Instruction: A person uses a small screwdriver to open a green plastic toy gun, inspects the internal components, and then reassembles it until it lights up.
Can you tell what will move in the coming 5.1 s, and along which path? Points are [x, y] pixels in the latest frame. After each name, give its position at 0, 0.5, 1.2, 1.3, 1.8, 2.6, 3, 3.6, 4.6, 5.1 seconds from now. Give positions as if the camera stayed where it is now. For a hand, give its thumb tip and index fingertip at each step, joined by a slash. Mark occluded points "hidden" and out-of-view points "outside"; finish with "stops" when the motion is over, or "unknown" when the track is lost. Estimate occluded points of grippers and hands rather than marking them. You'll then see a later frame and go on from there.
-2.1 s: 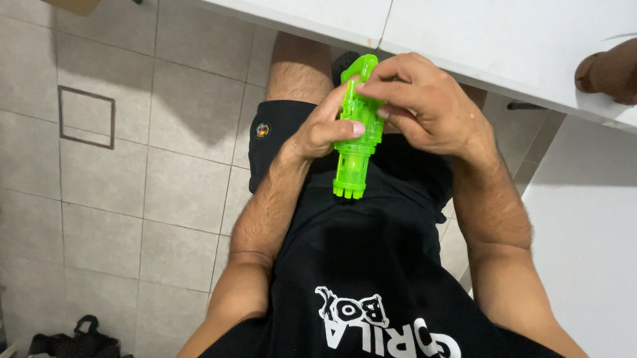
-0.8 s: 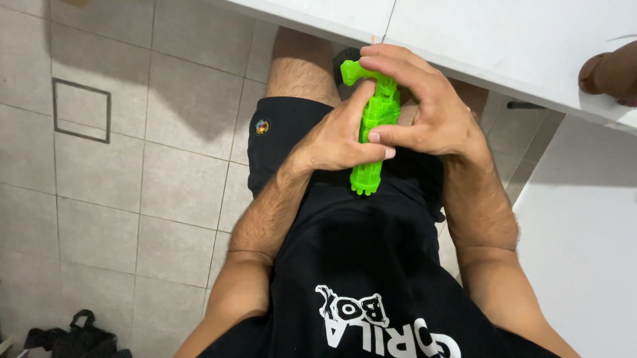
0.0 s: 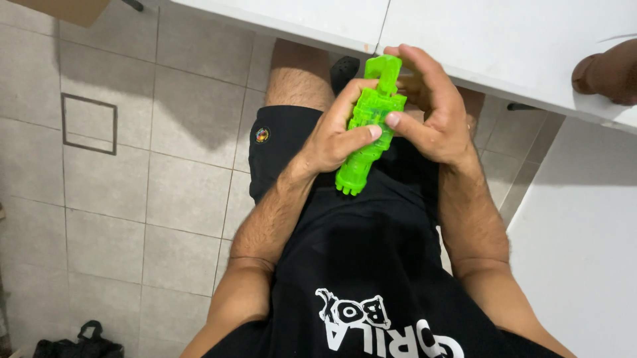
green plastic toy gun: [371, 124] [372, 122] [377, 131] [380, 125] [374, 94] [371, 108] [381, 106] [373, 109] [400, 131] [441, 136]
left hand: [378, 129]/[382, 87] [364, 116]/[382, 69] [341, 111]/[388, 93] [321, 109]/[375, 87] [294, 65]/[326, 66] [298, 73]/[323, 56] [340, 98]/[347, 58] [332, 101]/[347, 65] [388, 172]/[390, 93] [471, 166]/[464, 115]
right hand: [387, 114]/[404, 48] [401, 110]/[411, 45] [421, 115]/[416, 109] [431, 120]/[425, 118] [441, 119]/[399, 136] [445, 135]/[393, 159] [410, 150]/[395, 169] [388, 165]/[389, 173] [470, 143]/[439, 159] [483, 132]/[444, 146]

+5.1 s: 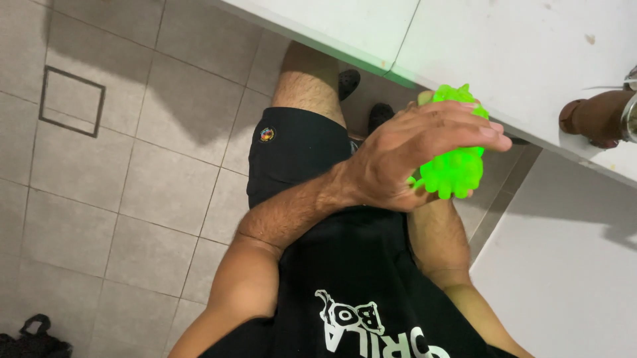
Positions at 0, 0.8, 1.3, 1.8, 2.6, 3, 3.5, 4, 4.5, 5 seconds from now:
green plastic toy gun: [453, 154] [481, 160] [434, 110] [408, 107] [414, 79] [417, 76] [410, 81] [426, 96] [446, 85] outside
left hand: [482, 184]/[488, 136] [493, 174]/[524, 139] [422, 143]/[420, 74] [339, 85]/[344, 67] [344, 85]/[357, 34] [351, 81]/[362, 27] [351, 83]/[357, 30] [370, 93]/[374, 66] [393, 110]/[389, 75] outside
right hand: [489, 155]/[449, 165] [496, 130]/[443, 136] [508, 126]/[445, 122] [486, 151]/[440, 143] [511, 88]/[449, 113] [511, 87]/[453, 114] [496, 91]/[443, 123] [508, 119]/[466, 106] [539, 80]/[483, 73] outside

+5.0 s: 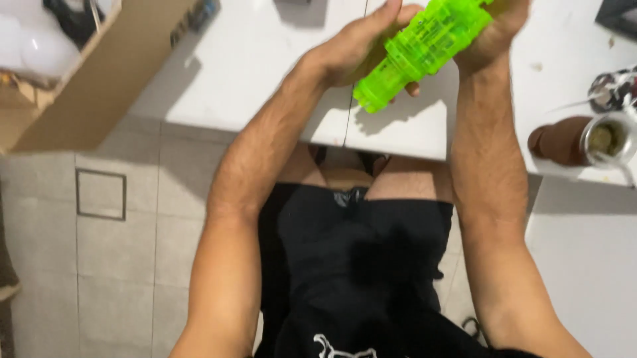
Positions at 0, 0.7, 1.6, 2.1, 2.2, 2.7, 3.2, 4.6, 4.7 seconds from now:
green plastic toy gun: [425, 45] outside outside outside outside outside outside outside outside
left hand: outside/[449, 31] outside outside outside outside outside [416, 2]/outside outside outside
right hand: outside outside outside outside outside [421, 2]/outside [422, 4]/outside outside outside

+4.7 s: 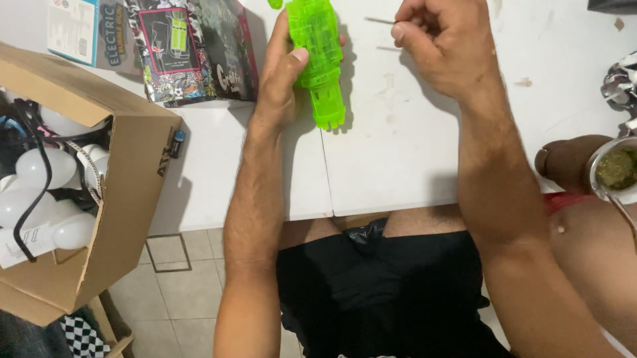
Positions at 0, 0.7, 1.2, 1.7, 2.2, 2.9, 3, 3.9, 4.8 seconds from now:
small screwdriver: [386, 22] [360, 68] [358, 76] [357, 76] [368, 62] [355, 76] [355, 76] [356, 81] [353, 83]
left hand: [307, 52]/[316, 10] [340, 79]/[320, 20] [342, 88]/[302, 21] [341, 84]/[304, 20] [333, 80]/[317, 19] [340, 86]/[312, 15] [338, 84]/[310, 13] [343, 91]/[316, 19] [340, 88]/[313, 20]
right hand: [399, 25]/[400, 29] [369, 62]/[372, 64] [371, 70]/[372, 73] [371, 62]/[363, 80] [375, 58]/[376, 52] [366, 68]/[371, 71] [363, 76]/[367, 72] [367, 73]/[370, 77] [362, 74]/[363, 81]

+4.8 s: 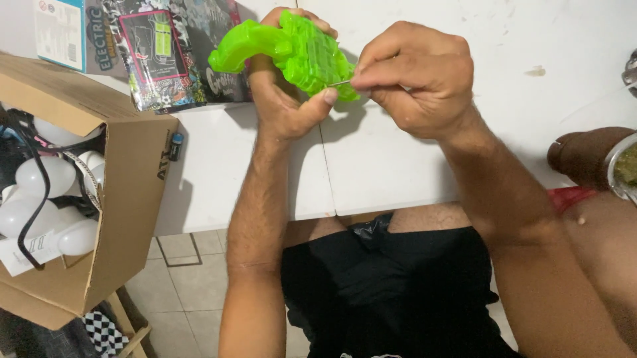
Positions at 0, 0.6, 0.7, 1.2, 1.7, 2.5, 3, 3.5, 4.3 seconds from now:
green plastic toy gun: [304, 54] [300, 53] [301, 53] [303, 54] [304, 53] [308, 53] [304, 56] [311, 49] [323, 58]
small screwdriver: [344, 83] [351, 69] [349, 73] [349, 76] [349, 81] [344, 82] [343, 74] hidden hidden
left hand: [332, 88]/[299, 16] [327, 86]/[290, 12] [328, 88]/[287, 13] [331, 89]/[296, 12] [328, 91]/[302, 16] [330, 91]/[307, 15] [327, 87]/[303, 20] [335, 64]/[314, 22] [318, 59]/[316, 13]
right hand: [354, 73]/[355, 80] [356, 64]/[357, 56] [354, 65]/[356, 62] [353, 77]/[354, 64] [357, 83]/[355, 68] [354, 77]/[350, 80] [357, 64]/[352, 73] [365, 37]/[363, 31] [384, 22]/[362, 17]

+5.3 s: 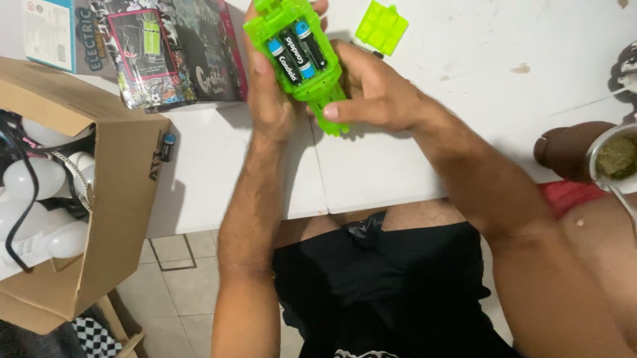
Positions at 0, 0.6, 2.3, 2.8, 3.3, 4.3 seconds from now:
green plastic toy gun: [298, 58] [328, 41] outside outside outside outside
black and blue AA battery: [285, 62] hidden [389, 86] [389, 86] [389, 86] [335, 114]
left hand: [260, 59]/outside [203, 45]/[242, 5] [374, 72]/[372, 41] unknown
right hand: [321, 115]/[300, 66] [327, 85]/[368, 11] outside outside outside outside

